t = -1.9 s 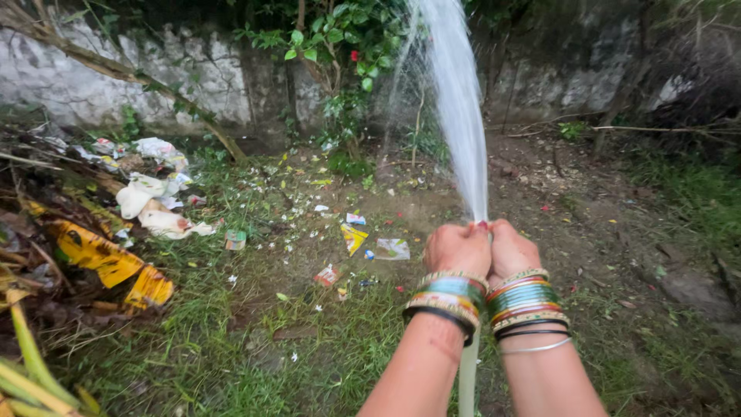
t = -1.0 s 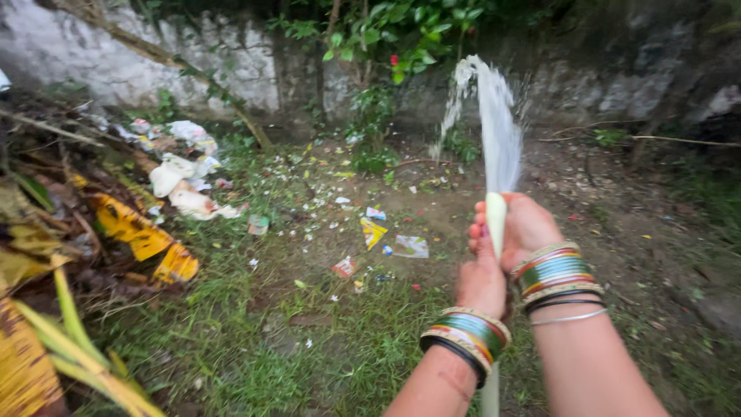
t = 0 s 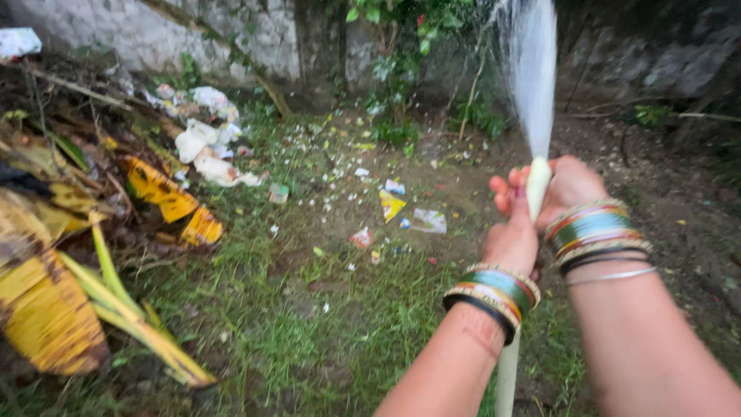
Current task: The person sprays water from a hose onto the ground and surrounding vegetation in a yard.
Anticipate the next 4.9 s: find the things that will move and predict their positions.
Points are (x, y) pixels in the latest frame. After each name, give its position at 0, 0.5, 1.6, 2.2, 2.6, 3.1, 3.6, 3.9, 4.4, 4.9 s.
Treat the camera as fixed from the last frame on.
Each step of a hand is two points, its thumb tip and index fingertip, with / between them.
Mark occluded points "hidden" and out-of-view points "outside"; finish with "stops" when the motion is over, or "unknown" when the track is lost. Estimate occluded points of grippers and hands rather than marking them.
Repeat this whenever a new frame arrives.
pale green garden hose: (537, 183) (529, 176) (530, 179) (527, 183) (533, 186) (550, 195) (555, 192) (562, 195) (592, 189) (616, 191)
left hand: (516, 187)/(537, 249) (525, 186)/(520, 234) (522, 191)/(524, 252) (514, 190)/(517, 245) (515, 188)/(520, 250) (538, 207)/(528, 272) (542, 205)/(552, 266) (545, 211)/(553, 268) (572, 204)/(574, 266) (591, 205)/(587, 266)
right hand: (541, 163)/(524, 171) (530, 168)/(520, 172) (535, 169)/(520, 174) (532, 176)/(518, 177) (533, 174)/(519, 174) (548, 182)/(534, 181) (562, 184)/(544, 186) (580, 180)/(552, 187) (615, 174)/(582, 181) (640, 176)/(606, 183)

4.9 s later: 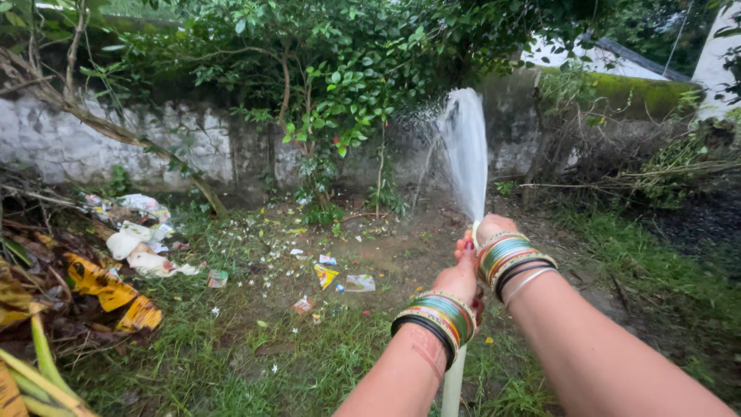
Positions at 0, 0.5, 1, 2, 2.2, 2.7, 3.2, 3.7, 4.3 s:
pale green garden hose: (476, 233) (469, 221) (451, 229) (446, 227) (448, 222) (413, 216) (369, 224) (358, 227) (359, 224)
left hand: (465, 243)/(475, 281) (464, 228)/(476, 268) (445, 237)/(456, 280) (440, 238)/(454, 280) (441, 240)/(452, 280) (407, 239)/(426, 275) (364, 249)/(383, 288) (353, 251)/(373, 291) (356, 249)/(375, 290)
right hand: (486, 222)/(471, 230) (482, 210)/(465, 216) (459, 219)/(445, 228) (458, 217)/(441, 225) (461, 212)/(443, 223) (423, 205)/(408, 220) (378, 210)/(364, 230) (365, 214)/(353, 232) (368, 212)/(354, 230)

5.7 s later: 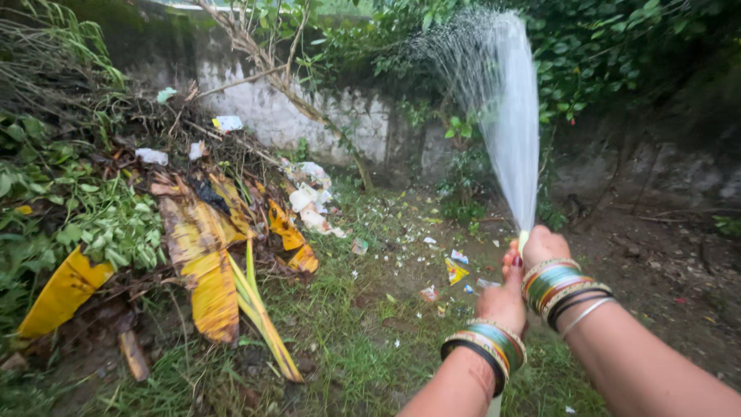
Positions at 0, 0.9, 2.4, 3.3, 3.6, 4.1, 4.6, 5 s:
pale green garden hose: (522, 242) (525, 241) (579, 259) (600, 251) (628, 253) (651, 274) (664, 275) (675, 277)
left hand: (518, 261)/(513, 300) (520, 255)/(507, 294) (572, 268)/(552, 307) (600, 266)/(606, 324) (627, 266)/(630, 324) (646, 283)/(636, 343) (662, 281)/(646, 341) (671, 284)/(659, 343)
right hand: (535, 230)/(515, 243) (540, 231)/(520, 239) (596, 249)/(574, 256) (607, 242)/(587, 249) (637, 245)/(615, 251) (658, 269)/(638, 267) (664, 269)/(647, 268) (680, 272)/(657, 270)

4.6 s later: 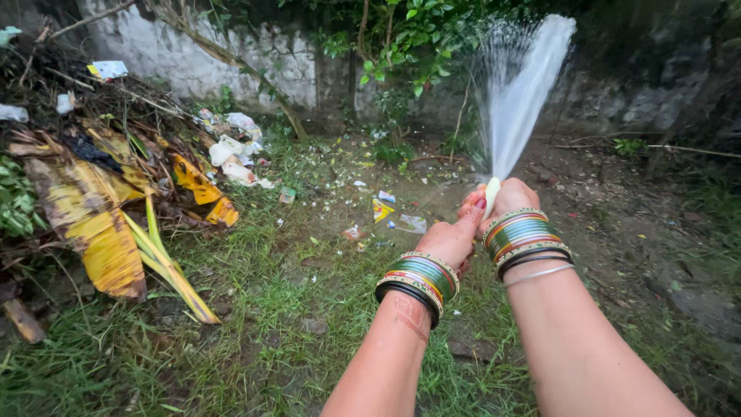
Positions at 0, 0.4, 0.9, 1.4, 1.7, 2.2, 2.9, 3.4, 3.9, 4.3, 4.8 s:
pale green garden hose: (492, 193) (500, 194) (511, 205) (524, 204) (538, 197) (548, 203) (540, 192) (536, 188) (527, 193) (521, 201) (514, 209)
left hand: (482, 201)/(470, 255) (489, 203)/(479, 256) (501, 210)/(492, 255) (512, 206)/(497, 253) (521, 201)/(504, 248) (529, 209)/(509, 257) (528, 203)/(516, 261) (526, 201)/(516, 259) (520, 206)/(510, 262) (514, 214)/(506, 267) (509, 219)/(503, 271)
right hand: (497, 187)/(485, 188) (509, 188)/(492, 188) (517, 199)/(505, 198) (528, 202)/(516, 198) (548, 195)/(535, 192) (560, 199)/(547, 196) (554, 188)/(535, 192) (550, 180)/(530, 185) (536, 186)/(521, 191) (526, 199)/(514, 200) (518, 205)/(505, 208)

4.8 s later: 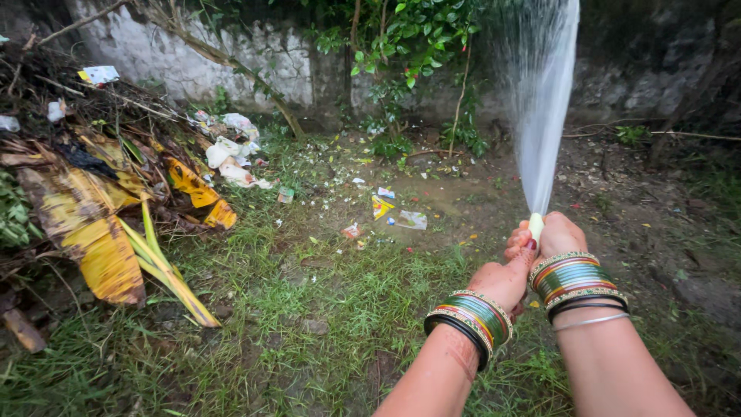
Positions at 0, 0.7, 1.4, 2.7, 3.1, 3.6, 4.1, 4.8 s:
pale green garden hose: (536, 226) (520, 233) (522, 238) (521, 243) (520, 243) (518, 246) (520, 254) (510, 250)
left hand: (531, 240)/(523, 295) (516, 246)/(500, 294) (517, 249)/(500, 293) (514, 252)/(500, 303) (514, 251)/(501, 302) (511, 254)/(499, 304) (514, 260)/(504, 307) (507, 255)/(495, 301)
right hand: (540, 219)/(526, 223) (524, 229)/(512, 229) (526, 233)/(513, 235) (522, 237)/(512, 238) (521, 239)/(511, 238) (518, 240)/(508, 240) (513, 250)/(509, 248) (502, 249)/(500, 245)

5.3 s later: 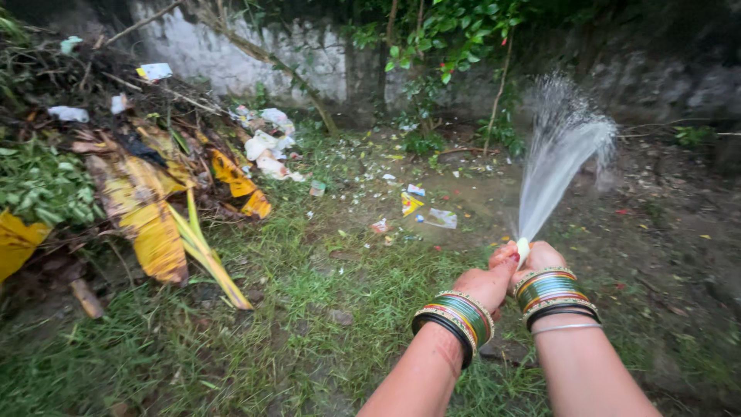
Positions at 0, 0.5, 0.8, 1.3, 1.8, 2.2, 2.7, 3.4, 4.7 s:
pale green garden hose: (522, 249) (507, 240) (512, 243) (525, 245) (527, 248) (525, 246) (534, 252) (533, 257) (524, 267)
left hand: (515, 255)/(503, 300) (508, 251)/(495, 301) (511, 254)/(497, 305) (522, 254)/(506, 307) (526, 257)/(508, 309) (522, 256)/(506, 305) (529, 264)/(512, 313) (529, 267)/(510, 318) (523, 276)/(506, 324)
right hand: (514, 246)/(511, 242) (503, 240)/(497, 237) (510, 242)/(502, 240) (524, 243)/(515, 241) (527, 246)/(519, 245) (522, 244)/(515, 243) (531, 250)/(524, 249) (528, 254)/(520, 253) (520, 266)/(513, 262)

